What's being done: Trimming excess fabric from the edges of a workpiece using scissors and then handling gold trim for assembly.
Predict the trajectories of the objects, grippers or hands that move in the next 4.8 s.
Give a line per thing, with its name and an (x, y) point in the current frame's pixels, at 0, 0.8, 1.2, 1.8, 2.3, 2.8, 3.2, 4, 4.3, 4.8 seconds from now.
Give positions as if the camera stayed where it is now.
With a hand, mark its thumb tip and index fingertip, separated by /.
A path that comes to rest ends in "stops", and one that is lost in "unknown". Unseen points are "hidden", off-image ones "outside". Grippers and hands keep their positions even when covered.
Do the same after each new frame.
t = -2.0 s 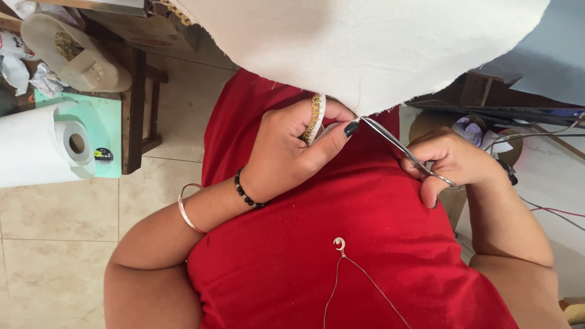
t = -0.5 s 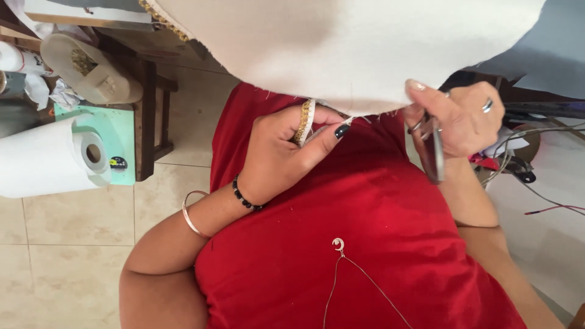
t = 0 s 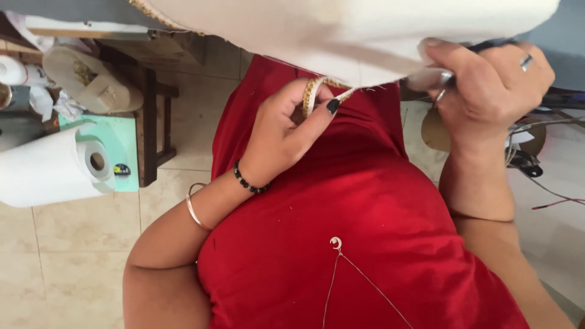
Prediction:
metal scissors: (439, 80) (402, 139) (403, 145) (418, 177) (419, 177) (419, 176) (420, 175) (416, 174) (411, 171) (427, 142)
white oval fabric piece with gold edging: (352, 35) (352, 46) (354, 54) (347, 62) (343, 68) (341, 68) (340, 68) (341, 67) (339, 67) (338, 62)
strip of gold and white trim: (311, 95) (306, 95) (314, 106) (328, 136) (326, 138) (327, 138) (326, 139) (327, 139) (326, 139) (317, 137)
left hand: (332, 107)/(329, 110) (325, 111)/(325, 106) (341, 110)/(346, 109) (342, 143)/(329, 156) (336, 141)/(324, 159) (338, 139)/(305, 169) (338, 139)/(304, 169) (340, 139)/(304, 170) (337, 137)/(309, 167) (328, 144)/(329, 151)
right hand: (410, 77)/(433, 44) (418, 192)/(411, 161) (425, 198)/(412, 164) (465, 239)/(436, 207) (457, 240)/(437, 205) (456, 233)/(436, 204) (453, 234)/(436, 205) (450, 231)/(434, 203) (439, 226)/(433, 201) (408, 117)/(411, 93)

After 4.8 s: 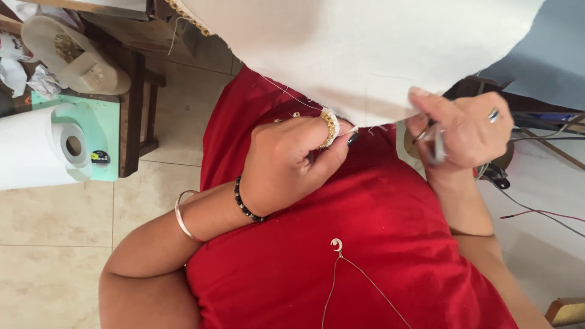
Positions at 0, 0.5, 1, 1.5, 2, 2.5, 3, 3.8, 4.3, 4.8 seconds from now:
metal scissors: (435, 139) (459, 72) (433, 176) (425, 173) (422, 171) (409, 160) (443, 142) (466, 110) (424, 170) (425, 166)
white oval fabric piece with gold edging: (356, 53) (368, 43) (364, 50) (364, 52) (364, 53) (361, 54) (363, 51) (359, 47) (362, 55) (362, 58)
strip of gold and white trim: (330, 126) (338, 105) (345, 123) (347, 126) (347, 128) (347, 127) (336, 121) (338, 118) (336, 124) (336, 125)
left hand: (341, 134)/(341, 141) (349, 113)/(359, 100) (351, 132)/(358, 129) (356, 136)/(326, 157) (350, 140)/(359, 132) (347, 140)/(359, 130) (345, 131)/(325, 149) (369, 127)/(346, 146) (362, 133)/(345, 162) (360, 135)/(347, 164)
right hand: (419, 113)/(422, 91) (456, 54)/(471, 89) (474, 232)/(432, 193) (465, 228)/(428, 193) (459, 225)/(425, 191) (422, 211)/(419, 186) (426, 80)/(430, 86) (414, 112)/(444, 93) (469, 227)/(435, 193) (468, 216)/(431, 190)

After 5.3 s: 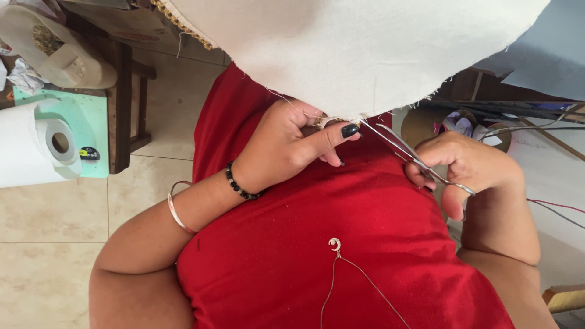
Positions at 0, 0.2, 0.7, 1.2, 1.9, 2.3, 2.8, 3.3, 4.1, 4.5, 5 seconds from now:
metal scissors: (419, 162) (417, 160) (409, 156) (438, 127) (422, 107) (432, 169) (428, 167) (415, 160) (421, 106) (438, 171) (429, 170)
white oval fabric piece with gold edging: (355, 49) (355, 49) (352, 49) (348, 46) (352, 42) (348, 50) (347, 50) (346, 50) (351, 48) (343, 50) (339, 51)
strip of gold and white trim: (327, 121) (326, 121) (323, 122) (322, 120) (316, 116) (324, 125) (326, 127) (328, 129) (321, 121) (324, 127) (325, 128)
left hand: (352, 132)/(343, 159) (353, 132)/(339, 163) (347, 127)/(337, 162) (347, 129)/(333, 163) (346, 114)/(313, 147) (349, 128)/(353, 144) (353, 131)/(352, 148) (353, 135)/(354, 147) (341, 132)/(336, 144) (341, 133)/(349, 145) (347, 134)/(353, 147)
right hand: (464, 213)/(428, 186) (460, 209)/(426, 185) (436, 200)/(429, 182) (392, 109)/(420, 86) (443, 62)/(417, 68) (486, 230)/(429, 190) (486, 214)/(435, 193) (456, 205)/(429, 187) (442, 65)/(417, 71) (495, 231)/(456, 188) (489, 220)/(435, 198)

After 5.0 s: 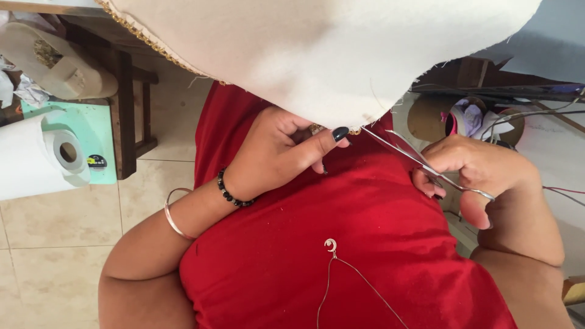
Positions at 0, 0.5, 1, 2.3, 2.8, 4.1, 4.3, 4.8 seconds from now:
metal scissors: (427, 166) (427, 166) (418, 165) (480, 125) (433, 127) (414, 169) stops
left hand: (337, 134)/(346, 147) (339, 134)/(347, 147) (348, 137)/(319, 163) (351, 143)/(316, 170) (326, 138)/(283, 144) (336, 143)/(338, 151) stops
right hand: (488, 218)/(436, 194) (485, 214)/(435, 192) (458, 217)/(432, 189) (403, 147)/(427, 110) (428, 64)/(428, 75) (467, 218)/(436, 196) (466, 216)/(435, 195) (461, 216)/(432, 195)

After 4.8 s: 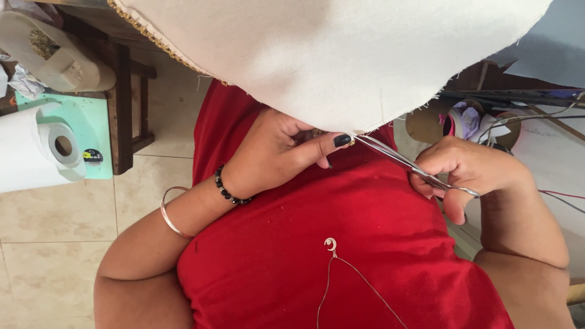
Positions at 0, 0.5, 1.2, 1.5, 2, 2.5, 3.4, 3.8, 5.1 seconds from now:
metal scissors: (415, 167) (411, 155) (435, 83) (473, 79) (438, 79) (383, 117) outside outside outside
white oval fabric piece with gold edging: (333, 53) outside (365, 6) (366, 40) outside outside stops
strip of gold and white trim: (317, 133) (319, 131) (330, 125) (303, 118) (192, 114) (25, 160) outside outside hidden
left hand: (342, 142)/(341, 152) (337, 141)/(338, 142) (325, 133)/(333, 108) (303, 125)/(300, 100) (169, 123)/(170, 120) outside/(6, 152) outside unknown
right hand: (463, 216)/(434, 195) (423, 204)/(437, 174) (410, 77)/(439, 63) (495, 62)/(470, 46) (430, 71)/(444, 60) (383, 141)/(390, 126) outside outside outside

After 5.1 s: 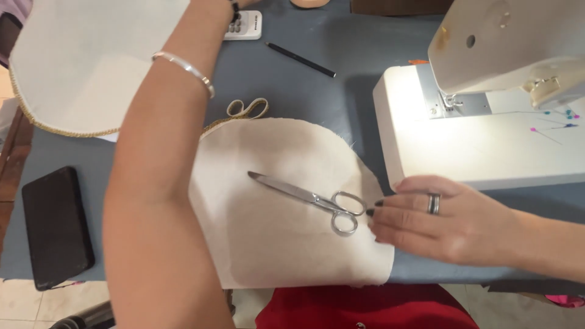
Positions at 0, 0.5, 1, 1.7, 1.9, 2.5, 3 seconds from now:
right hand: (384, 228)/(372, 223) (454, 311)/(443, 310) outside (428, 322)/outside (440, 284)/(444, 278) outside (264, 109)/(255, 116)

